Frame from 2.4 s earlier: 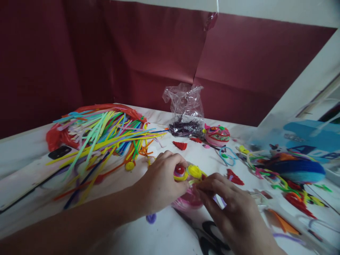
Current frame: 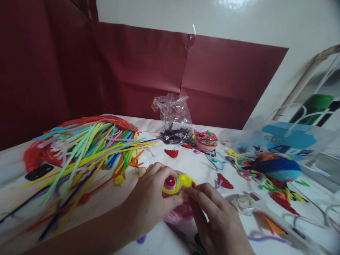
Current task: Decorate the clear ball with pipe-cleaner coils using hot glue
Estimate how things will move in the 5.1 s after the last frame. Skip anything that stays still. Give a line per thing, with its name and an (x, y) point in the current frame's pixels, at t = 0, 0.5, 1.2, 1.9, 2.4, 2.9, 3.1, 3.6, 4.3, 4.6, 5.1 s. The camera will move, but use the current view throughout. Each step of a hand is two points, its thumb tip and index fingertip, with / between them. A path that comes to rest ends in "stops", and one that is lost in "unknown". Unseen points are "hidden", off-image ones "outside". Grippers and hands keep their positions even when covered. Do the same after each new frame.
left hand: (174, 195)/(178, 183) (173, 192)/(178, 182) (173, 190)/(188, 186) (174, 190)/(183, 185) (171, 187)/(183, 185) (174, 188)/(185, 184) (174, 189)/(184, 186) (173, 187)/(185, 185) (174, 188)/(183, 185) (171, 186)/(181, 184) (172, 189)/(184, 186)
right hand: (194, 203)/(183, 193) (197, 200)/(186, 190) (195, 201)/(184, 196) (195, 197)/(184, 195) (195, 204)/(181, 198) (194, 201)/(181, 187) (196, 202)/(182, 191) (195, 198)/(183, 191) (194, 193)/(192, 175) (184, 199)/(185, 172) (196, 187)/(186, 177)

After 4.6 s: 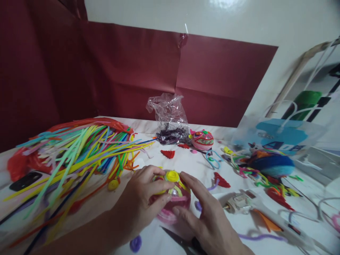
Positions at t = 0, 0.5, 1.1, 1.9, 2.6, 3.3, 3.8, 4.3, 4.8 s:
left hand: (165, 190)/(175, 187) (166, 193)/(178, 189) (170, 196)/(176, 202) (166, 191)/(176, 187) (167, 190)/(176, 186) (168, 192)/(178, 191) (168, 193)/(179, 192) (169, 191)/(176, 194) (169, 192)/(178, 192)
right hand: (178, 203)/(180, 175) (190, 190)/(180, 180) (188, 194)/(180, 196) (191, 196)/(184, 199) (189, 203)/(174, 189) (183, 195)/(183, 184) (185, 196)/(179, 191) (184, 197)/(174, 194) (184, 197)/(176, 194)

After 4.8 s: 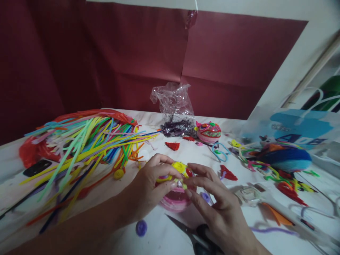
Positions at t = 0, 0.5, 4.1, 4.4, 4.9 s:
white hot glue gun: (269, 202) (269, 202) hidden (216, 155) (215, 156)
short pale yellow pipe-cleaner piece: (181, 182) (182, 182) (177, 172) stops
left hand: (174, 181)/(184, 182) (178, 185)/(183, 182) (169, 175)/(172, 172) (169, 175)/(173, 176) (170, 178)/(175, 172)

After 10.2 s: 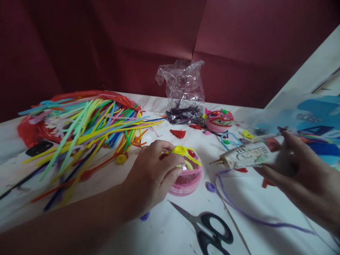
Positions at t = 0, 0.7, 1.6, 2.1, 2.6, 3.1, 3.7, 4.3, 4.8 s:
clear ball with pink and yellow pipe-cleaner decoration: (183, 171) (182, 171) (181, 172) (180, 171) (180, 171) (180, 172) (180, 172) (178, 164) (176, 162)
short pale yellow pipe-cleaner piece: (186, 164) (186, 164) (184, 165) (185, 164) (184, 165) (182, 162) (181, 163) (174, 156) (172, 154)
left hand: (175, 166)/(184, 163) (175, 166)/(183, 164) (175, 166)/(183, 164) (175, 167)/(183, 165) (175, 166)/(183, 164) (175, 166)/(183, 160) (176, 165)/(184, 163) (173, 162)/(183, 153) (173, 161)/(182, 150)

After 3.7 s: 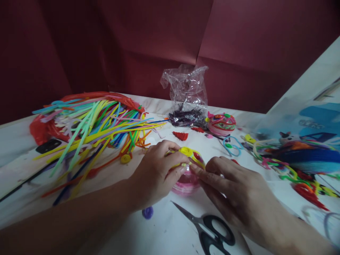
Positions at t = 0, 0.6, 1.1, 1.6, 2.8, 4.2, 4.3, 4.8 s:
clear ball with pink and yellow pipe-cleaner decoration: (185, 172) (183, 165) (181, 163) stops
white hot glue gun: hidden hidden hidden hidden (261, 191) hidden (246, 143) (228, 134)
short pale yellow pipe-cleaner piece: (186, 164) (179, 157) (177, 155) (180, 155) hidden hidden hidden hidden
left hand: (181, 166)/(189, 164) (179, 163)/(188, 155) (178, 162)/(187, 152) (180, 163)/(190, 152) (181, 161)/(187, 149) (182, 166)/(190, 153) stops
right hand: (207, 181)/(191, 174) (208, 162)/(187, 158) (205, 156)/(190, 147) (205, 163)/(188, 154) (261, 184)/(261, 179) unknown

